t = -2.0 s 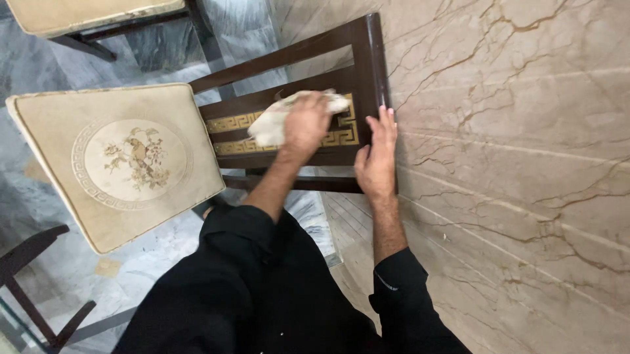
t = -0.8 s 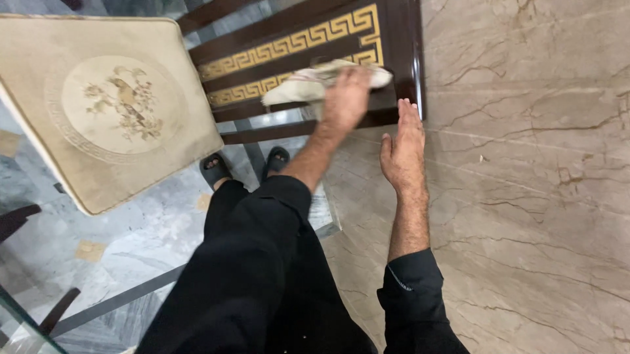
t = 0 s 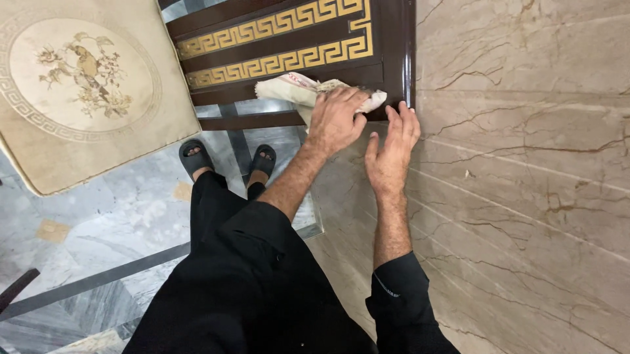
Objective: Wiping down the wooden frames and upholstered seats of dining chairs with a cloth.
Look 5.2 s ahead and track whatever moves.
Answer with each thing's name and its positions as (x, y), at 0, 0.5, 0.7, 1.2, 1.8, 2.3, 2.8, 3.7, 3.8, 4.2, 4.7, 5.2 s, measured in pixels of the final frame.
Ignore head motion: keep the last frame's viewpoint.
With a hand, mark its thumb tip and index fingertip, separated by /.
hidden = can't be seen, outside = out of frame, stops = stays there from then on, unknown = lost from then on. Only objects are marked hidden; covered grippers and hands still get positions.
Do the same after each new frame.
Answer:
cream cleaning cloth: (315, 96) (318, 96) (290, 99) (213, 115) (292, 75) (213, 89) (263, 74) (273, 32) (280, 28) (303, 15) (252, 28) (194, 48)
left hand: (359, 114)/(365, 92) (362, 114)/(367, 89) (336, 114)/(337, 95) (248, 122)/(250, 105) (329, 86)/(338, 61) (240, 91)/(239, 74) (311, 85)/(313, 66) (314, 19)/outside (330, 15)/outside outside (306, 11)/outside (226, 34)/(217, 19)
right hand: (376, 136)/(390, 107) (373, 138)/(382, 109) (360, 138)/(366, 109) (316, 134)/(311, 111) (348, 96)/(352, 68) (319, 95)/(314, 74) (319, 86)/(318, 62) (309, 61)/(313, 46) (314, 57)/(320, 45) (324, 67)/(330, 59) (298, 51)/(302, 42) (254, 49)/(259, 37)

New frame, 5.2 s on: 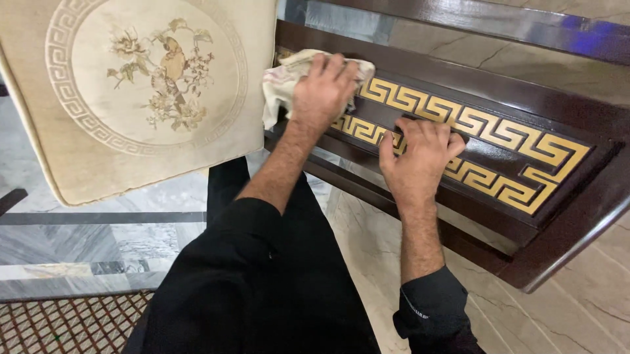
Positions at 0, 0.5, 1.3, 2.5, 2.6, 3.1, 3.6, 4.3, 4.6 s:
cream cleaning cloth: (305, 81) (293, 73) (274, 96) (265, 96) (269, 110) (274, 144) (265, 132) (265, 144) (262, 136)
left hand: (350, 80)/(350, 61) (286, 71)/(282, 47) (199, 57)/(199, 35) (158, 30)/outside (159, 32)/outside (159, 30)/outside stops
right hand: (388, 135)/(400, 123) (368, 139)/(380, 122) (287, 103)/(272, 70) (265, 83)/(265, 56) (273, 97)/(266, 76) (274, 127)/(274, 102) (269, 136)/(277, 90) (264, 164)/(278, 138) (260, 150)/(270, 132)

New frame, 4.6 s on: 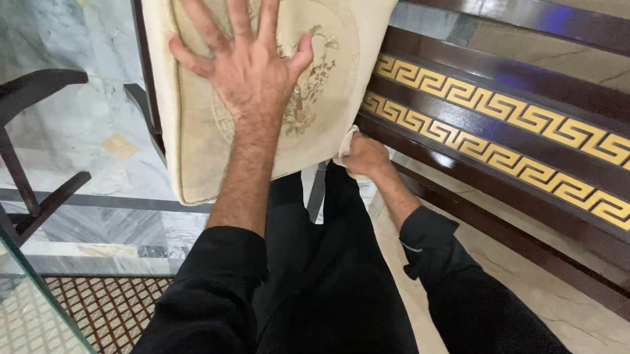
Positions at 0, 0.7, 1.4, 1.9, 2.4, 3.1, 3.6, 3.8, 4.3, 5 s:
cream cleaning cloth: (348, 146) (493, 64) (414, 45) (455, 47) outside (421, 58) (338, 53) (282, 50) (232, 14) outside
left hand: (297, 40)/outside (305, 36)/outside (296, 37)/outside (300, 41)/outside (307, 46)/outside (303, 40)/outside (288, 18)/outside (229, 21)/outside (162, 32)/outside (152, 35)/outside
right hand: (345, 159)/(354, 142) (508, 61)/(547, 34) outside (467, 24)/outside outside (423, 41)/(428, 12) (339, 58)/(340, 28) (296, 54)/(297, 21) (207, 3)/outside outside

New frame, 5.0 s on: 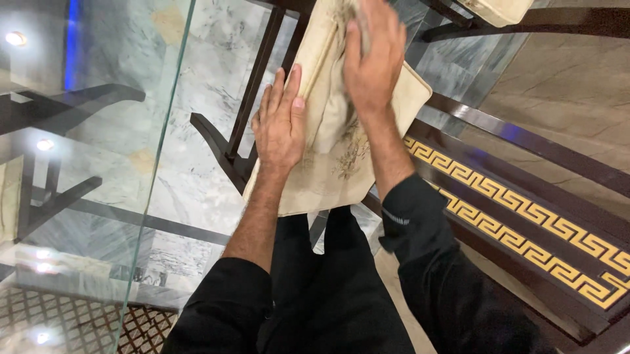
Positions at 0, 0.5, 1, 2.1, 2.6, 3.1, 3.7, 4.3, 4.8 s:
cream cleaning cloth: (342, 84) (352, 89) (414, 92) (405, 124) (388, 152) (382, 171) (301, 195) (311, 215) (305, 214)
left hand: (302, 97)/(297, 69) (314, 100)/(296, 67) (313, 98)/(297, 68) (313, 98)/(299, 69) (312, 99)/(299, 71) (311, 99)/(296, 77) (312, 101)/(297, 89) (306, 99)/(291, 92) (306, 101)/(290, 99)
right hand: (356, 24)/outside (354, 72)/(354, 44) (426, 81)/(437, 58) (421, 102)/(436, 82) (396, 157)/(414, 133) (396, 152)/(417, 137) (301, 194)/(309, 175) (309, 220)/(306, 208) (306, 221)/(291, 221)

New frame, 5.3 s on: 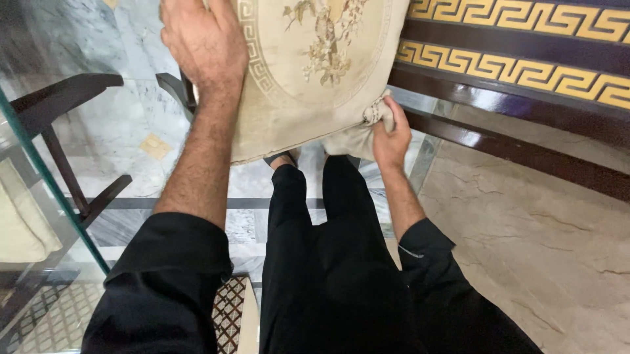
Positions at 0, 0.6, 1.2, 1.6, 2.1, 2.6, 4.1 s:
cream cleaning cloth: (362, 130) outside outside (200, 42) outside outside (186, 39)
left hand: outside outside (188, 1)/outside (152, 19)/(123, 34) outside outside (193, 76)/(160, 39)
right hand: (376, 122)/(384, 98) outside (222, 4)/outside outside outside outside outside

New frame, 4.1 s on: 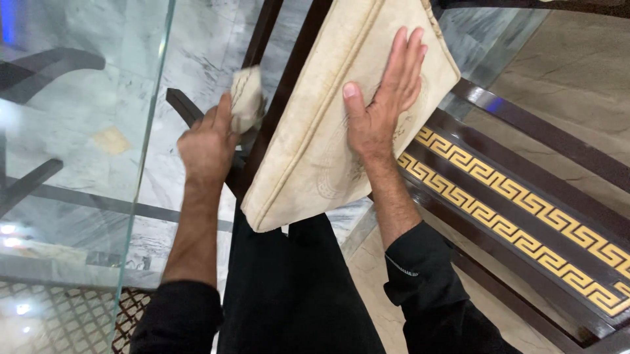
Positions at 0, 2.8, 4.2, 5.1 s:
cream cleaning cloth: (246, 98) hidden (204, 118) (195, 107)
right hand: (347, 86)/(404, 43) (360, 86)/(415, 43) (373, 82)/(419, 45) (371, 83)/(420, 41)

